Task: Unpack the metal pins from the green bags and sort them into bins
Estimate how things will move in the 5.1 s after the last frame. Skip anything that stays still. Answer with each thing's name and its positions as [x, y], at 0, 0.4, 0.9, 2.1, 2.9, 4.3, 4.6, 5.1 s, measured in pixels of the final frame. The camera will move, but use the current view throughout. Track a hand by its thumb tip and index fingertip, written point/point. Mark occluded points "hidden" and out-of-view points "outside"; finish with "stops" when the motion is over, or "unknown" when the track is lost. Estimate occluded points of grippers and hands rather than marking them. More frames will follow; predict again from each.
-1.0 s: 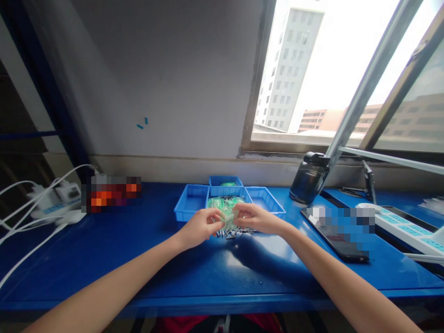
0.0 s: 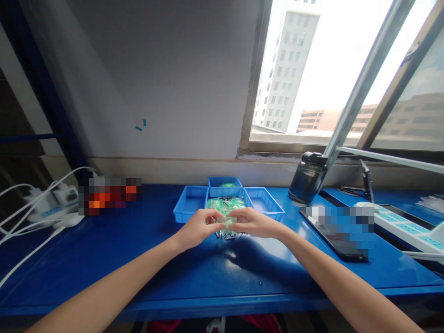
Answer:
small green plastic bag: [228, 224] [226, 225] [228, 226] [228, 228] [229, 224] [228, 214] stops
left hand: [226, 226]/[224, 225] [227, 228]/[228, 225] [230, 232]/[231, 230] [228, 236]/[222, 231] [227, 221]/[223, 228] [224, 218]/[224, 211] [223, 218]/[221, 219] [223, 215]/[222, 216]
right hand: [231, 228]/[230, 228] [231, 232]/[230, 229] [234, 234]/[233, 229] [231, 236]/[233, 232] [234, 224]/[242, 224] [231, 218]/[235, 222] [232, 217]/[232, 219] [234, 212]/[229, 214]

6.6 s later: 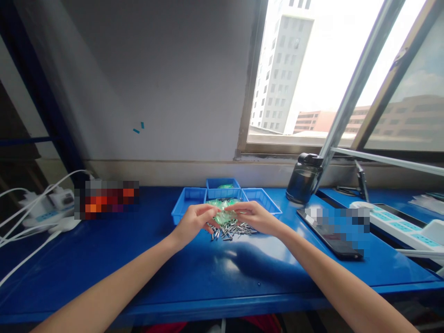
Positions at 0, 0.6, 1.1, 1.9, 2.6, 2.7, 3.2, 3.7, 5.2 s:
small green plastic bag: [223, 216] [224, 210] [226, 186] hidden hidden hidden hidden hidden hidden
small green plastic bag: hidden hidden hidden [227, 211] [223, 217] [225, 219] [226, 218] [225, 217] [224, 212]
left hand: [219, 213]/[221, 214] [216, 216]/[219, 216] [219, 230]/[220, 233] [223, 223]/[224, 222] [220, 217]/[219, 218] [220, 217]/[221, 219] [223, 226]/[224, 221] [217, 220]/[222, 223] [224, 219]/[227, 219]
right hand: [233, 217]/[225, 214] [238, 209]/[230, 210] [236, 189]/[230, 186] [233, 205]/[230, 205] [230, 226]/[225, 216] [229, 226]/[223, 210] [230, 222]/[233, 222] [228, 220]/[232, 222] [225, 222]/[224, 218]

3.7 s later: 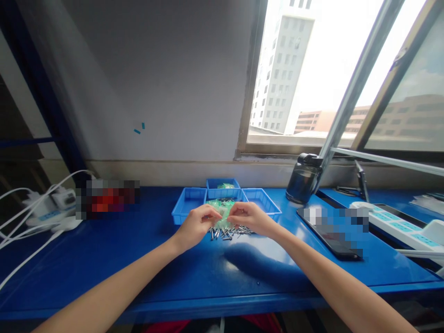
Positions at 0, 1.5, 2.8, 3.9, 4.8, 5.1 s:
small green plastic bag: [224, 216] [223, 212] [223, 213] [224, 209] [224, 215] [227, 195]
left hand: [216, 220]/[222, 222] [223, 218]/[226, 218] [220, 216]/[217, 204] [218, 215]/[219, 208] [218, 214]/[218, 219] [218, 216]/[217, 225]
right hand: [227, 220]/[231, 221] [224, 222]/[223, 218] [230, 214]/[228, 215] [229, 211]/[230, 212] [228, 216]/[234, 225] [233, 195]/[237, 201]

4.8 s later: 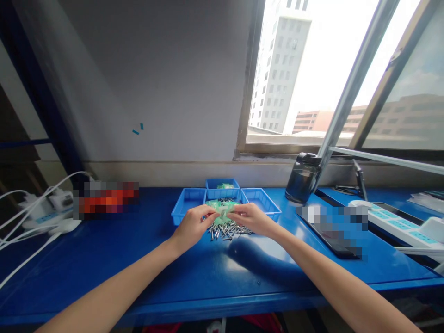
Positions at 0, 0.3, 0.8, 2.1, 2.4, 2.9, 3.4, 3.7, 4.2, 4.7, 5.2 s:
small green plastic bag: [224, 215] [227, 194] [222, 187] hidden hidden hidden hidden hidden hidden hidden hidden
left hand: [219, 214]/[219, 219] [219, 216]/[218, 225] [218, 226]/[217, 233] [219, 215]/[221, 212] [219, 214]/[223, 208] [219, 215]/[219, 220] [220, 215]/[212, 227] [221, 215]/[219, 219] [218, 213]/[220, 207] [218, 208]/[216, 211] [217, 207]/[212, 200]
right hand: [229, 216]/[235, 225] [233, 195]/[237, 201] [225, 192]/[225, 191] [232, 207]/[232, 208] [230, 224]/[227, 211] [229, 216]/[233, 215] [230, 212]/[233, 215] [229, 208]/[229, 208] [227, 210]/[225, 209] [230, 206]/[226, 211] [233, 207]/[225, 207]

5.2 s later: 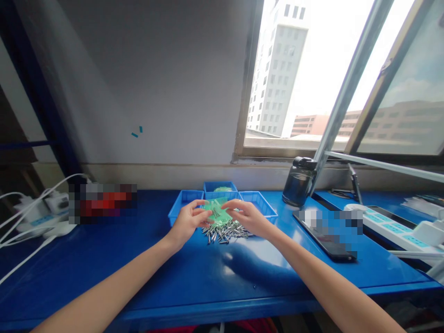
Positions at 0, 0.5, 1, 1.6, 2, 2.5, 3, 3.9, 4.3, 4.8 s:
small green plastic bag: [217, 213] [221, 210] [217, 211] [221, 187] [223, 187] [223, 187] hidden hidden hidden hidden
small green plastic bag: hidden hidden hidden hidden hidden [212, 205] [216, 201] [220, 215] [219, 219] [219, 219]
left hand: [213, 211]/[208, 204] [215, 217]/[220, 212] [214, 215]/[210, 221] [216, 228]/[213, 236] [216, 234]/[212, 242] [201, 213]/[200, 212] [203, 218]/[206, 220] [216, 223]/[217, 230] [218, 223]/[218, 230] [218, 220]/[217, 224]
right hand: [228, 211]/[220, 211] [221, 214]/[218, 212] [227, 210]/[224, 211] [223, 191]/[224, 191] [209, 210]/[210, 201] [207, 209]/[214, 206] [217, 205]/[220, 202] [222, 224]/[229, 221] [223, 225]/[217, 217] [222, 220]/[223, 223]

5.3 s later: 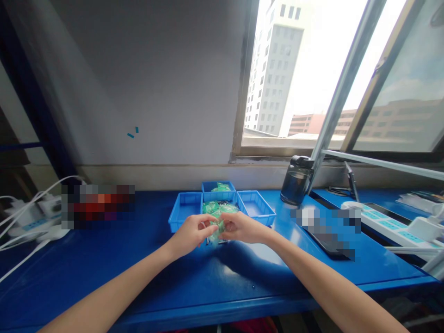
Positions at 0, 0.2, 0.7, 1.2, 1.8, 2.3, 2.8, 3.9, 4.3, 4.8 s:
small green plastic bag: [217, 228] [217, 230] [219, 225] [220, 220] [219, 220] [218, 220] [217, 218] [217, 215] stops
left hand: [219, 227]/[218, 225] [219, 228]/[220, 226] [222, 234]/[221, 221] [218, 225]/[217, 226] [218, 224]/[216, 228] [217, 224]/[212, 227] [220, 224]/[215, 225] [213, 217]/[213, 217] [214, 213]/[213, 215] [216, 221]/[214, 215]
right hand: [221, 239]/[221, 231] [219, 243]/[216, 229] [220, 229]/[220, 227] [224, 221]/[229, 226] [222, 220]/[227, 224] [221, 223]/[228, 227] [220, 221]/[230, 225] [224, 217]/[221, 222] [226, 210]/[216, 212] [221, 218]/[221, 217]

